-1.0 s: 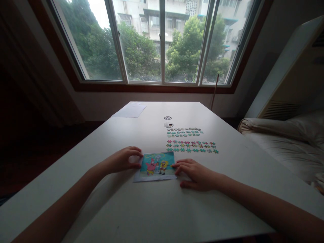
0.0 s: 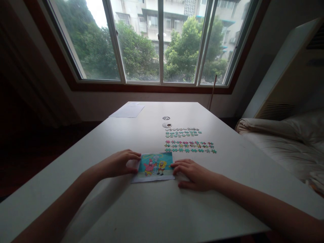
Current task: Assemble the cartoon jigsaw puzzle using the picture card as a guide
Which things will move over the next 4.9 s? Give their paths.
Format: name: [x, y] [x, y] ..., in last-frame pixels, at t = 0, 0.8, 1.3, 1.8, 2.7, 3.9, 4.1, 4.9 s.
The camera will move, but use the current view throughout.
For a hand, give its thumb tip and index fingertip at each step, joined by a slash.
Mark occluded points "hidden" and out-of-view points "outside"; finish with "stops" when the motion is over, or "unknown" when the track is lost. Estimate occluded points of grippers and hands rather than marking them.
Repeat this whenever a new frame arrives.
teal jigsaw piece: [196, 135] [196, 135] [196, 135] [197, 136] [187, 148] [184, 163] [184, 163] [179, 160]
left hand: [136, 171]/[142, 160] [134, 174]/[141, 160] [132, 173]/[138, 159] [132, 173]/[139, 160] [133, 173]/[139, 159] [133, 171]/[138, 156] [140, 162]/[142, 156] [185, 180]/[185, 164]
right hand: [179, 188]/[175, 177] [181, 185]/[175, 177] [199, 134]/[196, 135] [199, 136]/[198, 136] [190, 151]/[187, 148] [187, 166]/[183, 162] [187, 165]/[184, 163] [197, 141]/[196, 142]

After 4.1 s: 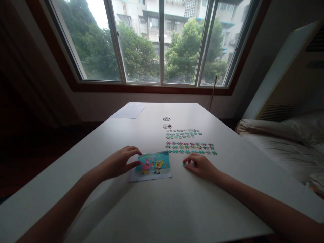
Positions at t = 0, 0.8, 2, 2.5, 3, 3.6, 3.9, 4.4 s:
left hand: [141, 163]/[143, 157] [185, 181]/[185, 165] [181, 178]/[182, 166] stops
right hand: [187, 167]/[184, 164] [197, 142]/[196, 144] [181, 133]/[179, 133] [198, 132]/[198, 132] [203, 136]/[201, 132] [190, 133]/[192, 132] stops

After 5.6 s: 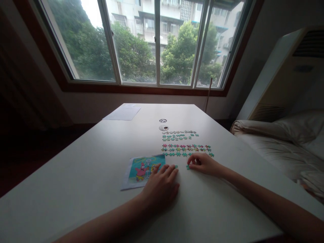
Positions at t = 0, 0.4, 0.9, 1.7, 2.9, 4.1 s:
green jigsaw piece: [190, 138] [190, 138] [190, 139] [199, 162] [201, 167] [201, 167]
green jigsaw piece: [185, 138] [185, 138] [185, 138] [185, 138] [185, 139] [207, 165]
right hand: [190, 167]/[188, 166] [192, 142]/[190, 141] [190, 141]/[190, 138] [200, 166]/[200, 162] [185, 142]/[186, 139] [206, 168]/[207, 166]

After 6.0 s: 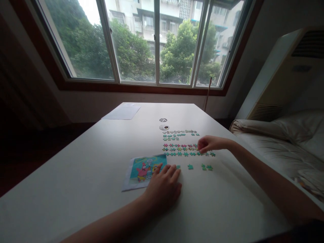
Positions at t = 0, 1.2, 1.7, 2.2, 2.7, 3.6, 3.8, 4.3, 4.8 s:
green jigsaw piece: [199, 151] [217, 168] stops
green jigsaw piece: [177, 139] [177, 139] [178, 140] [178, 140] [201, 149] [223, 169] stops
right hand: [201, 154]/[201, 152] [178, 140]/[178, 139] [177, 142]/[178, 139] [177, 144]/[179, 139] [201, 153]/[202, 150] [205, 155]/[206, 155] [188, 146]/[187, 146] [176, 143]/[175, 141] [177, 143]/[177, 140]

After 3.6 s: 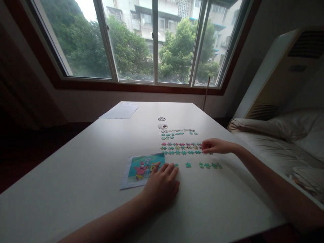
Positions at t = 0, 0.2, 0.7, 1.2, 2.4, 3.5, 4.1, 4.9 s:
cartoon picture card: [144, 171] [144, 171] [144, 171] [144, 171] [154, 182] [156, 184] stops
green jigsaw piece: [172, 138] [172, 138] [172, 138] [174, 138] [206, 176] stops
green jigsaw piece: [168, 138] [168, 138] [168, 138] [168, 138] [168, 138] [170, 139] [180, 148] [213, 176]
left hand: [177, 182]/[180, 170] [176, 182]/[179, 170] [176, 181]/[179, 170] [176, 182]/[179, 170] [169, 205]/[167, 178] [170, 205]/[167, 180] [169, 204]/[169, 180] [168, 203]/[169, 181]
right hand: [203, 153]/[204, 153] [186, 144]/[185, 144] [175, 141]/[174, 140] [175, 141]/[175, 139] [181, 145]/[178, 145] [171, 142]/[169, 139] [181, 151]/[180, 149] [213, 172]/[213, 173]

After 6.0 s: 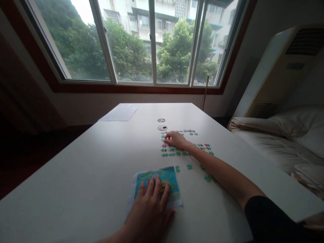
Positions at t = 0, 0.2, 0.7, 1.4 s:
green jigsaw piece: [164, 140] [163, 140] [167, 141] [219, 178]
right hand: [165, 141]/[166, 140] [163, 142]/[164, 140] [169, 144]/[168, 141] [222, 179]/[222, 177]

